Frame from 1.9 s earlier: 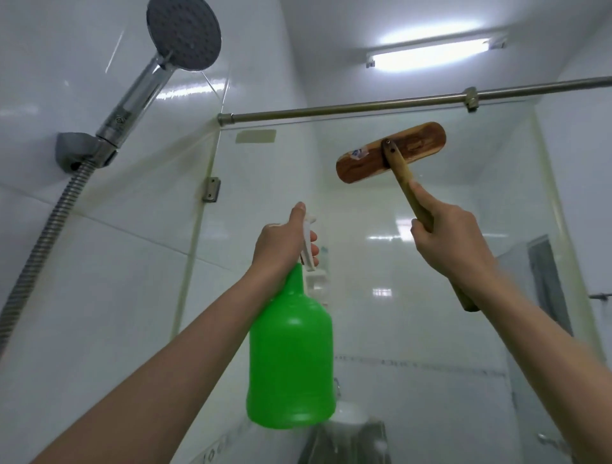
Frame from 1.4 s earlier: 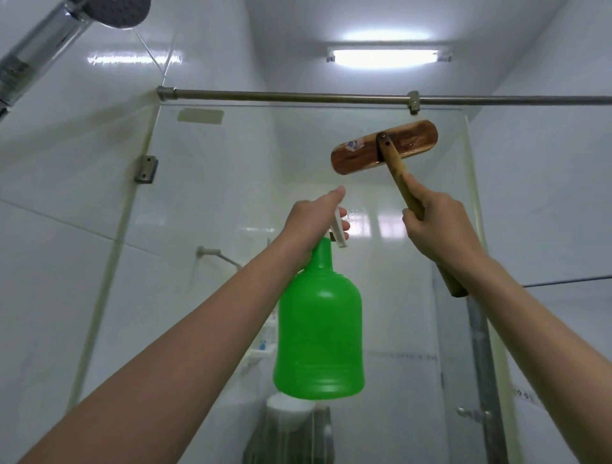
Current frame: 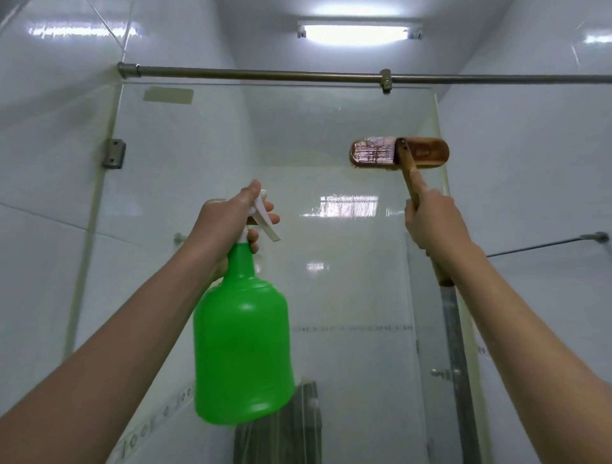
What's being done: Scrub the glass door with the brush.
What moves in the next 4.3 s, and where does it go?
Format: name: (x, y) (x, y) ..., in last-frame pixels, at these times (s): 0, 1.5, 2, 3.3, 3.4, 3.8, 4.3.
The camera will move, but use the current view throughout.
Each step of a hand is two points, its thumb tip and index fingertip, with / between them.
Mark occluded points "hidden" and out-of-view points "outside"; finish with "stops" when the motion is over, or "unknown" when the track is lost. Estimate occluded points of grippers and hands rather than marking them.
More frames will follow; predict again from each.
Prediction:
green spray bottle: (243, 335) (112, 375) (49, 427) outside outside outside outside
wooden scrub brush with yellow bristles: (408, 168) (283, 165) (210, 165) (151, 260) (172, 320) (213, 322) (280, 360)
left hand: (257, 182)/(271, 205) (137, 208)/(155, 233) (85, 237)/(106, 263) outside/(19, 397) outside/(19, 411) (37, 400)/(67, 420) (118, 423)/(150, 446)
right hand: (413, 200)/(412, 155) (295, 204)/(286, 153) (230, 205)/(215, 155) (164, 305)/(159, 264) (192, 383)/(189, 332) (231, 383)/(231, 334) (284, 436)/(291, 378)

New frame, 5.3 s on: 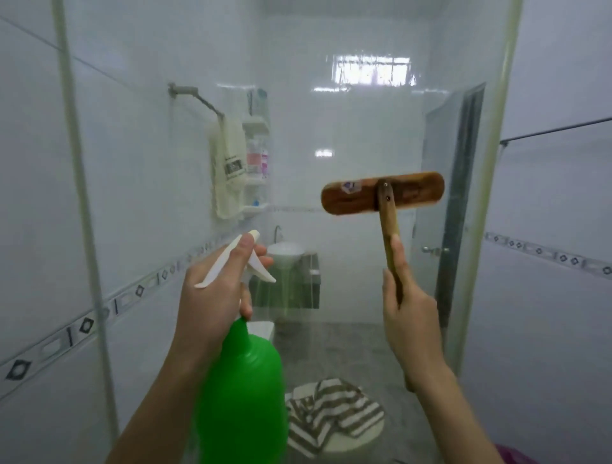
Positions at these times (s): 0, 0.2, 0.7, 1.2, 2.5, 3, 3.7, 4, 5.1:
green spray bottle: (242, 385) (254, 393) (247, 458) (246, 456) outside outside outside outside outside
wooden scrub brush with yellow bristles: (387, 212) (410, 173) (379, 283) (360, 238) (259, 273) (212, 250) (203, 299) (160, 272) (327, 344)
left hand: (243, 232)/(266, 246) (243, 245)/(266, 257) (253, 318)/(261, 358) (258, 318)/(271, 346) (155, 343)/(178, 354) (97, 348)/(127, 350) outside/(30, 371) (6, 370)/(45, 364) (164, 359)/(190, 365)
right hand: (381, 276)/(394, 234) (403, 231)/(421, 191) (370, 345)/(383, 310) (352, 296)/(365, 258) (269, 338)/(276, 299) (233, 310)/(235, 272) (213, 370)/(215, 325) (188, 331)/(183, 290) (328, 417)/(334, 372)

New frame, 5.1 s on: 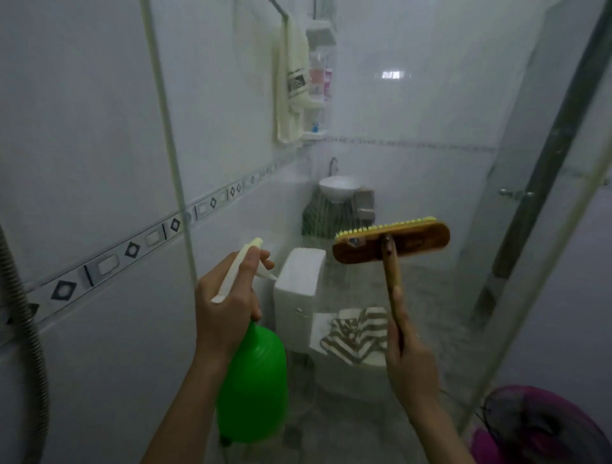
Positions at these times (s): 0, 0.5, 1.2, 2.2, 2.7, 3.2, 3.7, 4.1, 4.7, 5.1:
green spray bottle: (253, 368) (305, 359) (338, 358) (296, 397) (259, 405) (216, 434) (195, 449) (208, 437) (241, 433) (272, 438)
wooden scrub brush with yellow bristles: (391, 261) (448, 246) (544, 197) (400, 236) (363, 275) (313, 306) (280, 316) (270, 252) (359, 339) (391, 289)
left hand: (247, 248)/(267, 257) (304, 248)/(324, 252) (340, 253)/(357, 266) (299, 298)/(312, 311) (245, 303)/(263, 310) (195, 334)/(214, 336) (174, 351)/(195, 351) (192, 341)/(211, 345) (234, 337)/(250, 343) (264, 345)/(278, 349)
right hand: (384, 324)/(397, 286) (436, 305)/(455, 269) (509, 262)/(540, 234) (409, 297)/(419, 273) (375, 331)/(377, 339) (331, 354)/(338, 357) (299, 356)/(311, 365) (286, 298)/(295, 308) (364, 388)/(365, 402) (388, 339)/(383, 355)

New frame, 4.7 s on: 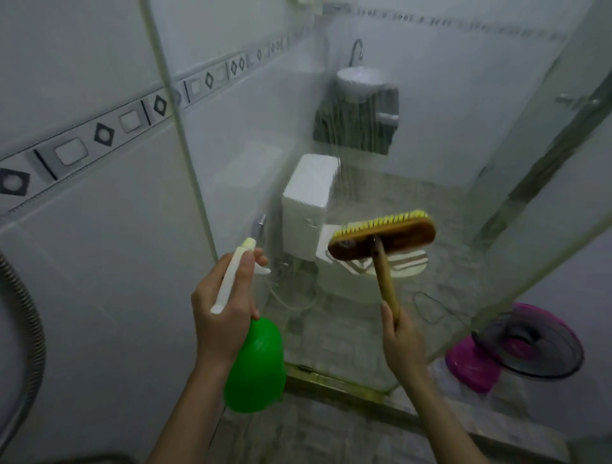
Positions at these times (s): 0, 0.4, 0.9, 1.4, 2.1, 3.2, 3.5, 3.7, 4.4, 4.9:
green spray bottle: (255, 352) (288, 356) (347, 380) (410, 410) (351, 380) (324, 394) (310, 388) (290, 384) (267, 401) (253, 411)
wooden scrub brush with yellow bristles: (381, 258) (432, 206) (477, 223) (492, 230) (483, 274) (406, 341) (391, 314) (374, 318) (328, 260) (296, 285)
left hand: (243, 253)/(262, 260) (279, 263)/(294, 266) (330, 278)/(342, 281) (388, 303)/(395, 304) (354, 313)/(367, 323) (331, 339)/(340, 349) (302, 340)/(316, 344) (286, 335)/(299, 339) (248, 351)/(265, 363) (226, 364)/(243, 371)
right hand: (382, 307)/(379, 318) (420, 262)/(409, 278) (472, 278)/(459, 294) (492, 287)/(478, 299) (463, 301)/(488, 284) (397, 359)/(412, 350) (385, 336)/(396, 321) (371, 339)/(378, 328) (335, 275)/(336, 256) (308, 298)/(305, 283)

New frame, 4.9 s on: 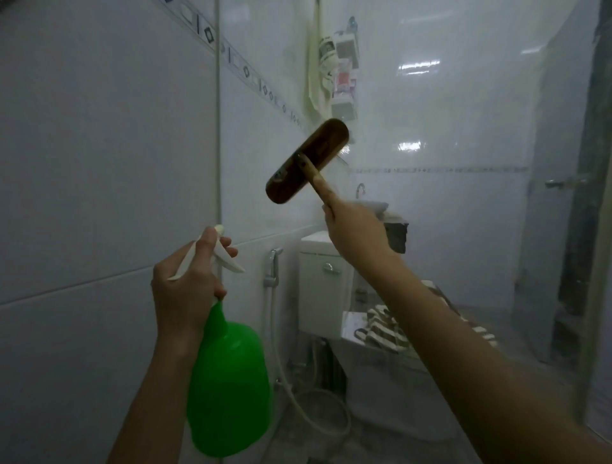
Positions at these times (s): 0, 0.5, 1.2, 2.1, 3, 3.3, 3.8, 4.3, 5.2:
green spray bottle: (228, 371) (193, 413) (218, 435) (359, 427) outside outside outside outside outside
wooden scrub brush with yellow bristles: (314, 175) (291, 243) (363, 271) (509, 293) (507, 383) (472, 367) (416, 373) (407, 433) (313, 403)
left hand: (202, 222)/(227, 232) (168, 261)/(193, 267) (215, 267)/(235, 275) (355, 275)/(382, 291) (363, 344)/(387, 361) (343, 398)/(361, 413) (334, 433)/(341, 437) (302, 431)/(313, 435) (213, 441)/(228, 448)
right hand: (329, 210)/(324, 172) (315, 285)/(306, 245) (379, 319)/(375, 281) (509, 345)/(522, 306) (501, 445)/(517, 408) (470, 425)/(486, 395) (429, 428)/(434, 391) outside/(427, 452) outside/(330, 420)

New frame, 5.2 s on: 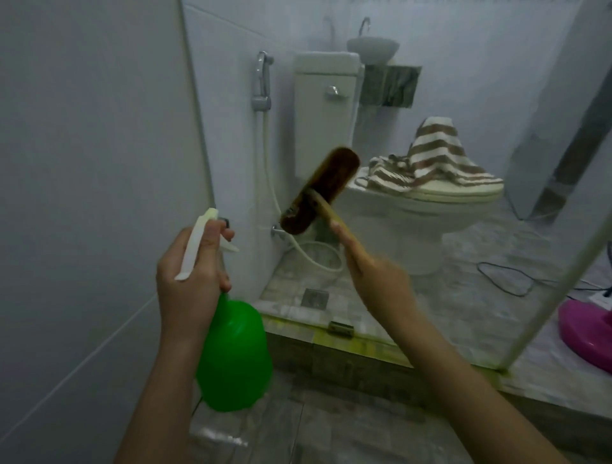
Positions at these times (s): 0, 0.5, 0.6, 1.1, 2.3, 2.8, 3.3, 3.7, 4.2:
green spray bottle: (234, 340) (218, 358) (218, 362) (248, 370) (368, 395) (402, 432) (387, 453) (360, 451) (317, 440)
wooden scrub brush with yellow bristles: (323, 208) (261, 205) (311, 240) (374, 227) (496, 212) (530, 280) (481, 284) (429, 319) (347, 296)
left hand: (207, 218)/(229, 221) (196, 238)/(217, 247) (202, 241)/(221, 250) (232, 230)/(254, 238) (362, 263)/(384, 275) (386, 312)/(410, 320) (379, 348)/(386, 352) (341, 342)/(354, 347) (288, 336)/(299, 337)
right hand: (355, 264)/(344, 221) (299, 247)/(276, 211) (344, 291)/(329, 250) (387, 276)/(386, 237) (488, 265)/(509, 232) (510, 328)/(532, 305) (473, 331)/(489, 308) (427, 368)/(441, 340) (367, 348)/(361, 311)

